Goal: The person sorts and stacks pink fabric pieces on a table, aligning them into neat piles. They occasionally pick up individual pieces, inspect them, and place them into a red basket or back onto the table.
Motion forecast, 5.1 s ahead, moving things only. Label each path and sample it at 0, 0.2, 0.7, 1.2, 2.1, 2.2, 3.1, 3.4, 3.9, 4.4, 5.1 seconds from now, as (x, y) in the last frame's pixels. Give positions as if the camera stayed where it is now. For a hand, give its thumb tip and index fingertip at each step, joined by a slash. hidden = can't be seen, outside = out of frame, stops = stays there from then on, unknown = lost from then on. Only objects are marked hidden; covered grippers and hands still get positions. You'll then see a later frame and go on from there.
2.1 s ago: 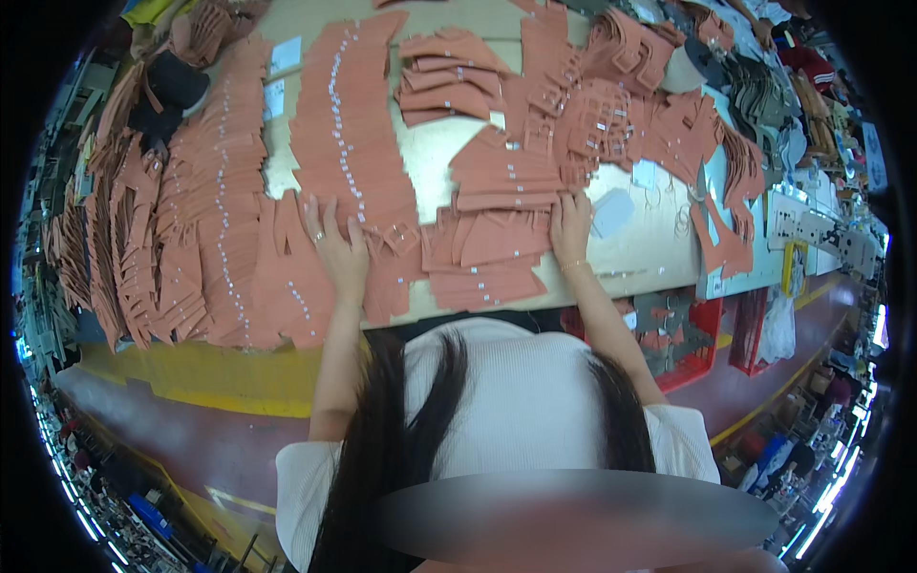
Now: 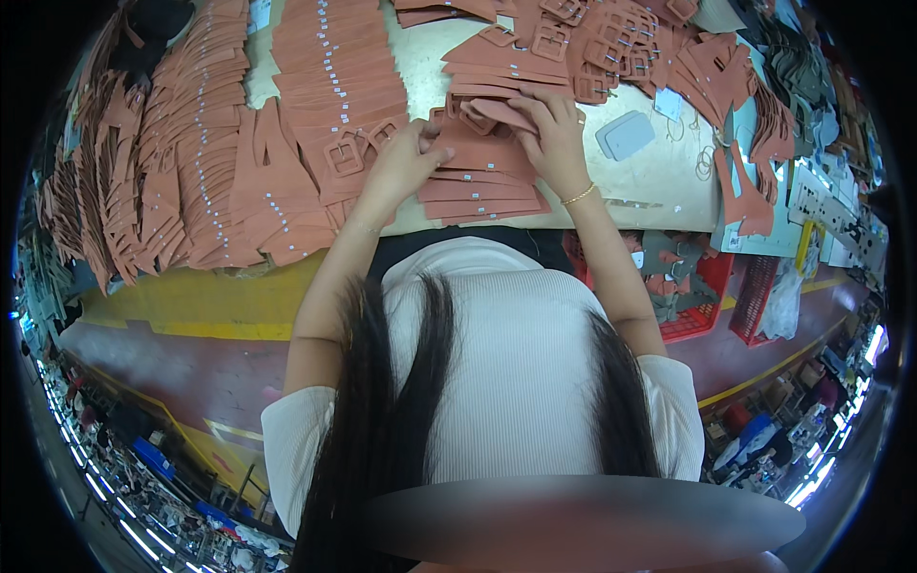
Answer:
fanned stack of pink buckle pieces: (502, 83) (496, 93) (488, 86) (486, 67) (607, 147) (599, 155) (609, 153) stops
left hand: (444, 150)/(432, 132) (455, 123)/(442, 107) (436, 74)/(453, 91) (444, 40)/(472, 68) (535, 78)/(541, 101) (559, 108)/(553, 113) (558, 142)/(555, 83) (500, 136)/(495, 91) (522, 133)/(510, 92) (515, 126)/(505, 88) (365, 130)/(359, 108)
right hand: (518, 129)/(515, 96) (478, 161)/(499, 91) (497, 136)/(491, 74) (505, 83)/(484, 54) (592, 185)/(583, 137) (571, 212)/(577, 149) (658, 107)/(663, 94) outside outside outside (526, 101)/(537, 76)

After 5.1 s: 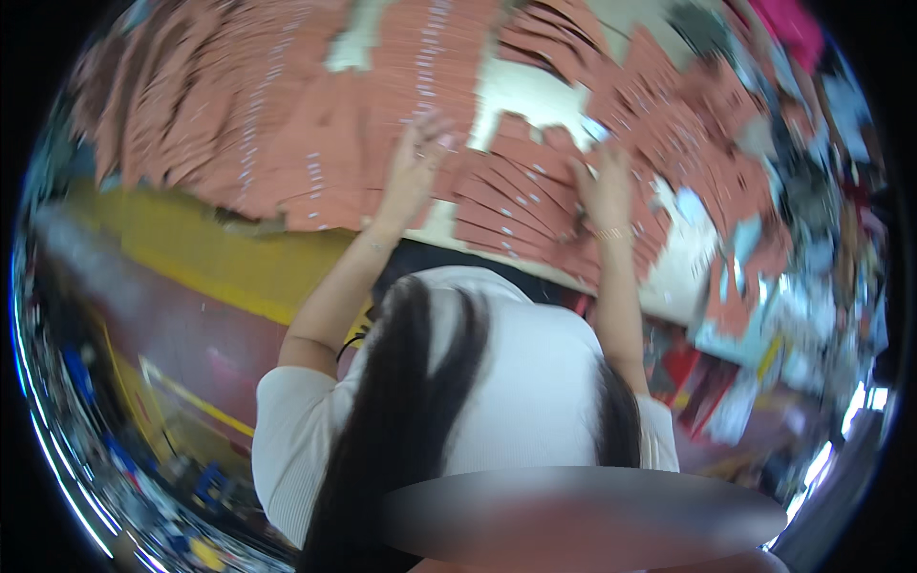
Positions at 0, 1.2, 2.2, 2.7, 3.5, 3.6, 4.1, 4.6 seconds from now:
stack of large slotted pink panels: hidden hidden hidden (148, 33) (509, 66) (512, 64) (493, 56) (400, 35)
left hand: (440, 132)/(437, 111) (114, 171)/(117, 169) (98, 161)/(99, 160) (100, 78)/(117, 55) (528, 124)/(526, 85) (527, 117)/(523, 73) (455, 93)/(469, 25) (349, 25)/(358, 13)
right hand: (575, 164)/(592, 146) (234, 160)/(219, 138) (224, 168)/(207, 147) (209, 170)/(203, 148) (525, 96)/(539, 94) (540, 95)/(548, 95) (691, 64)/(675, 47) (699, 239)/(700, 241)

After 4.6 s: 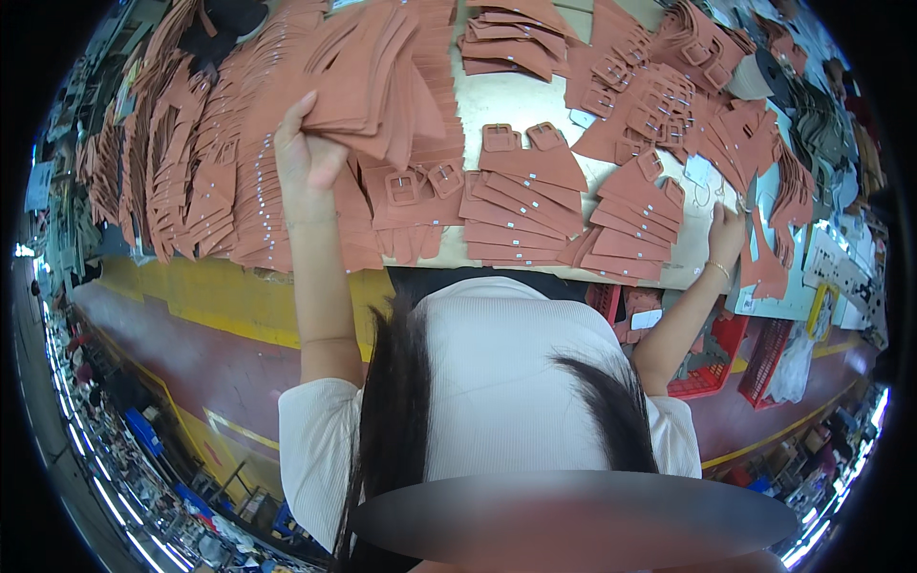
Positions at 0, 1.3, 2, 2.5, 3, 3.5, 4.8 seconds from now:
stack of large slotted pink panels: (365, 83) (396, 69) (406, 77) stops
smaller stack of large slotted pink panels: hidden hidden (587, 51) (598, 75) stops
left hand: (311, 93)/(318, 76) (358, 92)/(393, 78) (375, 91)/(392, 79) (363, 99)/(379, 91) (358, 111)/(329, 102) (362, 96)/(358, 89) (362, 97)/(374, 90)
right hand: (718, 202)/(721, 204) (422, 71)/(420, 91) (616, 59)/(616, 52) (630, 93)/(650, 88) (604, 104)/(635, 85) (607, 108)/(630, 85) (562, 158)/(583, 155)

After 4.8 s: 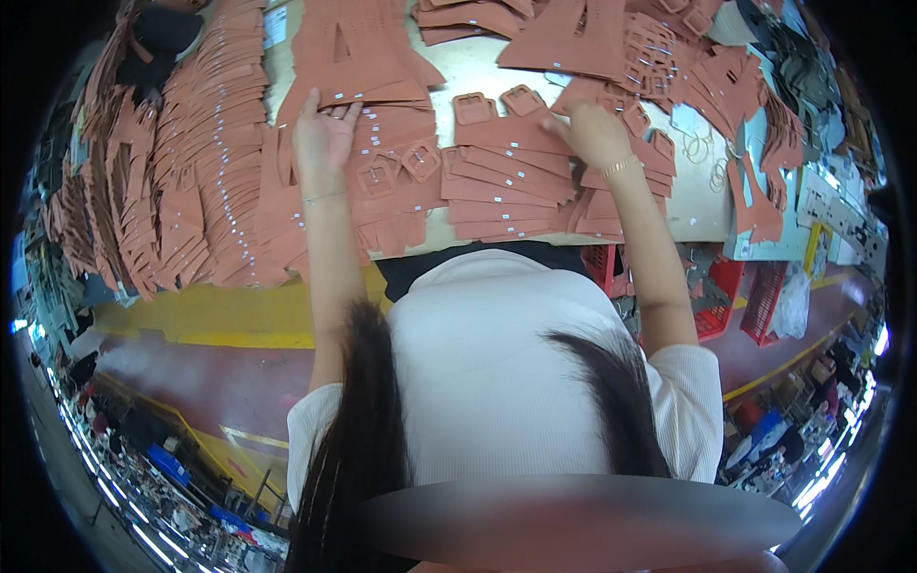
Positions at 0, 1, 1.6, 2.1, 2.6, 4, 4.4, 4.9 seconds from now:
stack of large slotted pink panels: (358, 54) (350, 89) (385, 50) (401, 46) (407, 57) hidden hidden (564, 2)
bundle of pink buckled strap pieces: hidden (338, 48) (325, 74) (318, 68) (311, 68) (361, 38) (348, 74) (297, 46)
left hand: (316, 89)/(328, 79) (290, 100)/(325, 85) (306, 93)/(317, 83) (303, 89)/(313, 79) (299, 88)/(305, 74) (277, 106)/(330, 77) (340, 88)/(339, 81) (277, 61)/(266, 55)
right hand: (541, 120)/(564, 114) (381, 45)/(386, 40) (620, 115)/(618, 103) (663, 176)/(657, 166) (641, 209)/(637, 198) (442, 35)/(466, 43) (389, 83)/(400, 82) (583, 83)/(585, 81)

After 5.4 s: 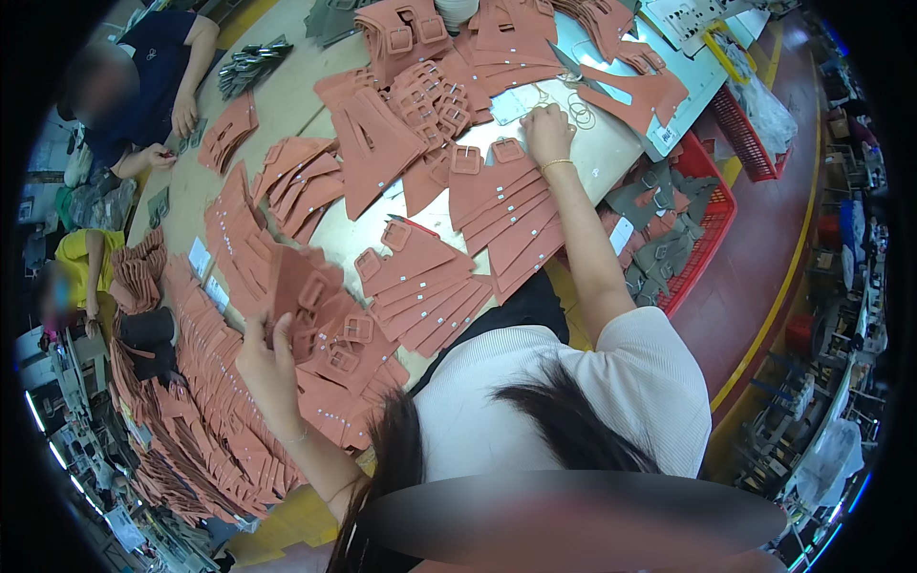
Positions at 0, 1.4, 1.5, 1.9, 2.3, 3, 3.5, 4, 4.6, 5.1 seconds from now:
bundle of pink buckled strap pieces: (298, 294) (327, 328) (322, 323) (316, 302) (351, 322) (345, 278) (344, 300) (341, 292) (365, 293) (375, 331)
yellow rubber band: hidden hidden hidden (345, 285) (359, 237) (412, 263) (407, 247) (380, 238) (365, 290) (389, 299)
left hand: (281, 319)/(268, 307) (269, 356)/(246, 330) (272, 356)/(248, 326) (276, 331)/(253, 289) (315, 337)/(318, 300) (310, 292)/(302, 261) (324, 301)/(303, 272) (314, 281)/(303, 264) (349, 300)/(342, 287) (377, 320)/(358, 288)
right hand: (524, 121)/(532, 118) (395, 263)/(365, 250) (395, 258)/(366, 247) (406, 261)/(394, 261) (373, 262)/(378, 263) (446, 284)/(360, 160) (408, 232)/(337, 171) (381, 311)/(334, 191) (380, 322)/(324, 262) (360, 291)/(329, 275)

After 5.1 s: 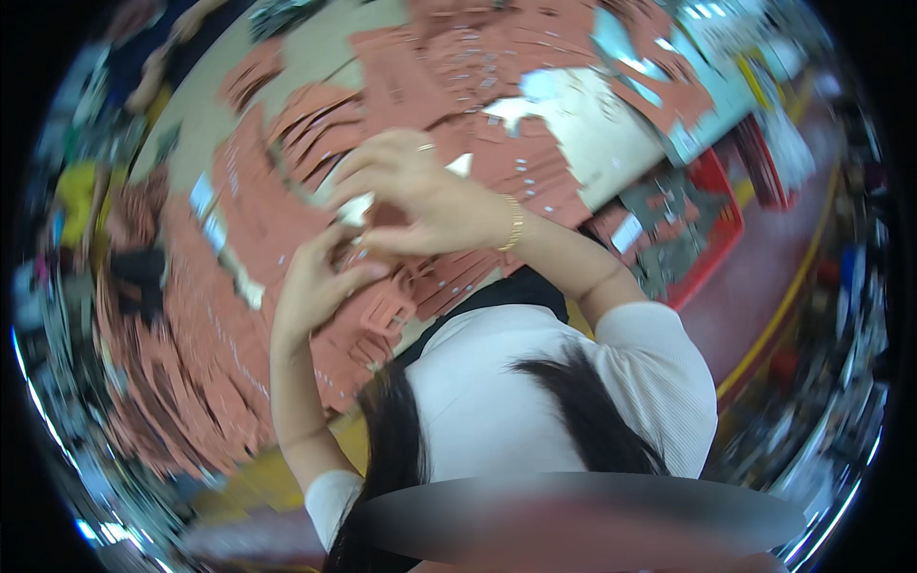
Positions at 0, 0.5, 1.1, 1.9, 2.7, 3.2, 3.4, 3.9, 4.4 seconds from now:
bundle of pink buckled strap pieces: (380, 279) (424, 279) (302, 267) (302, 272) (412, 234) stops
yellow rubber band: (400, 246) (421, 259) (285, 291) (279, 289) (402, 246) (401, 253) (402, 252) (412, 251) hidden
white card tag: hidden hidden hidden hidden hidden (554, 87) (562, 79) (452, 195) (450, 247)
left hand: (382, 269)/(367, 235) (424, 283)/(402, 264) (283, 317)/(283, 265) (277, 314)/(280, 277) (392, 254)/(406, 246) (394, 263)/(409, 258) (394, 264)/(409, 260) (404, 260)/(419, 255) (411, 256)/(429, 247)
right hand: (372, 233)/(344, 210) (445, 272)/(446, 246) (427, 151)/(425, 149) (410, 161)/(412, 155) (539, 125)/(542, 115) (578, 80)/(580, 83) (590, 73)/(588, 78) (472, 186)/(470, 172) (465, 238)/(468, 233)

